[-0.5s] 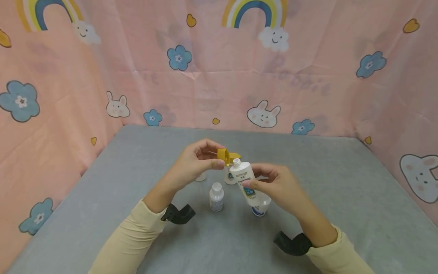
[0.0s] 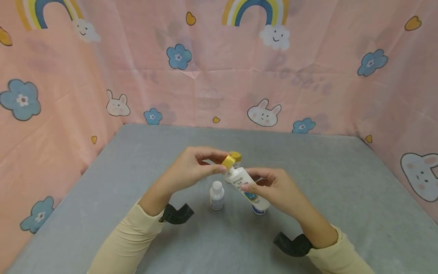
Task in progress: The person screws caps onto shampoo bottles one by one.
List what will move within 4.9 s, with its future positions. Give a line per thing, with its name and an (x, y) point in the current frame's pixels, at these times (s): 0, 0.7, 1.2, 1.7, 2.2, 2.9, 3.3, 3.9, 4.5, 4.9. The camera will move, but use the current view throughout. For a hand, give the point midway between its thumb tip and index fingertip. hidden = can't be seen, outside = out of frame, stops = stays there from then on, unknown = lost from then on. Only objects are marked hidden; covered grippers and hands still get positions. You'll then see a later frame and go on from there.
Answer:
yellow bottle cap: (228, 162) (233, 173) stops
left hand: (235, 164) (241, 172) (239, 171) (241, 169) (240, 166) (240, 170) (240, 168) (240, 170) (240, 173) (239, 168)

